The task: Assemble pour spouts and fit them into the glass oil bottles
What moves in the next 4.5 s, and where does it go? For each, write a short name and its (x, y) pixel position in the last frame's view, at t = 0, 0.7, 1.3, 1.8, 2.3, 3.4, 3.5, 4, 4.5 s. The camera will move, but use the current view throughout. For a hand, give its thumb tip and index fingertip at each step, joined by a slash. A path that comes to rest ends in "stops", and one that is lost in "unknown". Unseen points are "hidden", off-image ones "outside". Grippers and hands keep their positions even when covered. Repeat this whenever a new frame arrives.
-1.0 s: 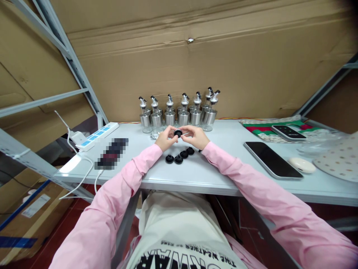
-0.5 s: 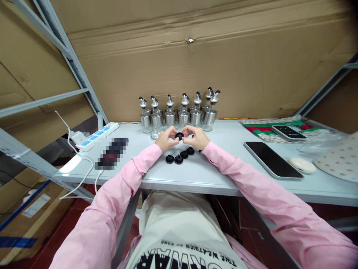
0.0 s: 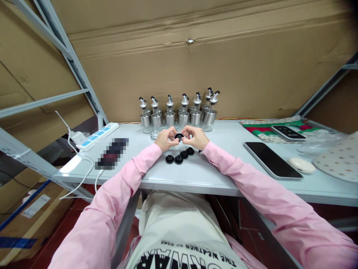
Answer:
small black spout lever: hidden hidden hidden (198, 138) hidden (188, 133) (185, 131) stops
left hand: (176, 141)/(176, 137) (178, 138)/(179, 130) (179, 138)/(180, 130) (178, 137)/(179, 133) (179, 139)/(180, 133) (173, 143)/(177, 124) (174, 143)/(178, 124) (175, 142)/(181, 129) (175, 142)/(181, 128)
right hand: (182, 140)/(181, 137) (181, 137)/(180, 133) (181, 135)/(179, 132) (197, 135)/(198, 135) (193, 143)/(192, 143) (188, 137)/(189, 138) (185, 135)/(186, 135) stops

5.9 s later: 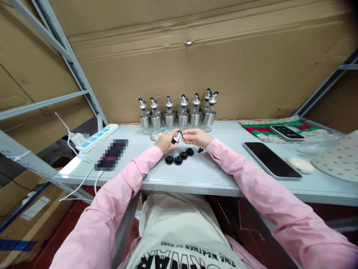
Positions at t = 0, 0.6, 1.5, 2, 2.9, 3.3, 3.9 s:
silver pour spout with black base: (177, 138) (177, 136) (193, 128) (196, 127) (201, 124) (190, 109) (181, 112)
right hand: (182, 138)/(181, 135) (181, 136)/(178, 136) (190, 121)/(191, 125) (193, 120)/(193, 122) (198, 119)/(201, 116) (189, 103)/(193, 101) (178, 106)/(180, 104)

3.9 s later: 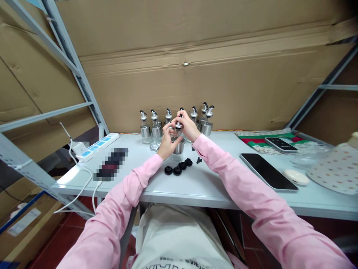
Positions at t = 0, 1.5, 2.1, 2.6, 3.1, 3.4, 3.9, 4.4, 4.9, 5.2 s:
silver pour spout with black base: (179, 125) (133, 121) (143, 118) stops
glass oil bottle with steel sleeve: (178, 145) (137, 136) (146, 131) stops
silver spout body: hidden hidden hidden hidden (162, 144) (164, 143) (177, 141) (184, 139) (181, 142) (179, 144)
left hand: (183, 137)/(173, 125) (137, 125)/(132, 121) (147, 129)/(139, 121) unknown
right hand: (177, 119)/(179, 116) (208, 121)/(209, 120) (213, 121)/(212, 121) (202, 128)/(202, 126) (202, 129)/(201, 127) (198, 131)/(197, 130) (181, 145)/(182, 144) (185, 137)/(186, 137) (189, 136)/(189, 139) (197, 143)/(197, 143)

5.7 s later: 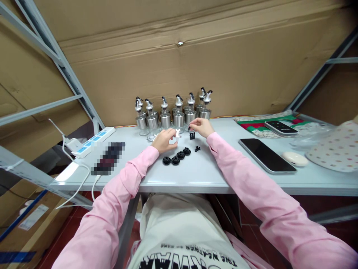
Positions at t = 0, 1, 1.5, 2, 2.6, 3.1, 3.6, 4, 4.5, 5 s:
silver spout body: (177, 134) (178, 134) (178, 133) (179, 133) (181, 134) (181, 133) (183, 132) (182, 133) (183, 133) (188, 128)
small black spout lever: (189, 129) (197, 136) (196, 135) hidden hidden hidden hidden hidden hidden hidden
small black nozzle cap: (198, 147) (198, 147) (197, 147) (191, 139) (184, 129) (184, 129) (185, 128) hidden hidden hidden
left hand: (176, 142)/(175, 139) (176, 142)/(177, 137) (176, 142)/(177, 137) (176, 142)/(177, 137) (178, 143)/(179, 137) (178, 142)/(180, 137) (179, 142)/(181, 136) (180, 142)/(181, 136) (181, 143)/(181, 136) (160, 136)/(163, 131)
right hand: (190, 126)/(190, 126) (196, 132)/(195, 133) (197, 147)/(195, 145) (185, 138)/(191, 138) (182, 127)/(184, 129) (184, 128)/(187, 130) (183, 123)/(183, 130) (183, 123)/(181, 131) (182, 122)/(182, 130) (193, 114)/(188, 124)

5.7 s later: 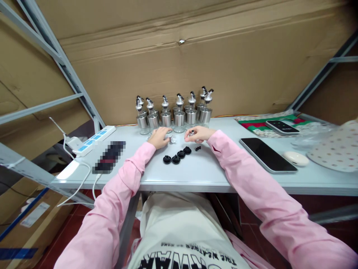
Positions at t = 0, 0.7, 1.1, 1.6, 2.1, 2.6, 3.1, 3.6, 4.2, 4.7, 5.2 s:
silver spout body: (191, 134) (189, 139) (189, 139) (189, 139) (189, 137) (189, 129) (189, 128) (189, 128) (186, 129) (183, 128) (182, 129)
round black spout base: (187, 150) (184, 148) (185, 148) (184, 148) (184, 146) (177, 134) (180, 133) (181, 133) (178, 134) stops
left hand: (168, 139)/(172, 132) (175, 143)/(174, 137) (169, 140)/(159, 134) (173, 141)/(173, 135) (173, 140)/(175, 134) (177, 137)/(175, 135) (175, 136)/(178, 132) (177, 138)/(175, 136) (176, 138)/(179, 132) stops
right hand: (184, 139)/(186, 138) (184, 150)/(182, 146) (184, 150)/(184, 145) (184, 149)/(183, 145) (183, 146)/(182, 143) (179, 134)/(182, 132) (180, 132)/(181, 132) (180, 132)/(183, 134) (181, 126)/(184, 128) (183, 122)/(185, 124) (181, 127)/(184, 123)

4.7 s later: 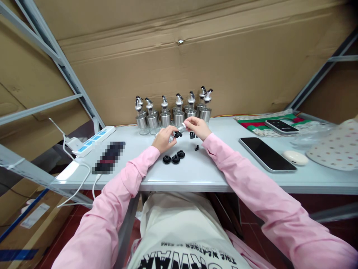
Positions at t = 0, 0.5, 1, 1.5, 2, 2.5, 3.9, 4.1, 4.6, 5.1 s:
silver spout body: (182, 129) (181, 129) (180, 131) (175, 130) (175, 131) (175, 130) hidden hidden hidden hidden
left hand: (173, 139)/(178, 132) (174, 139)/(177, 131) (175, 140)/(178, 131) (173, 139)/(174, 131) (174, 140)/(173, 133) (175, 140)/(174, 134) (174, 137)/(177, 131) (174, 137)/(177, 130) (175, 139)/(173, 140) (173, 139)/(170, 140)
right hand: (183, 122)/(185, 124) (181, 127)/(184, 124) (179, 129)/(182, 125) (179, 136)/(175, 128) (178, 140)/(176, 132) (177, 140)/(177, 133) (178, 136)/(178, 130) (179, 137)/(178, 131) (178, 139)/(177, 133) (177, 139)/(177, 134)

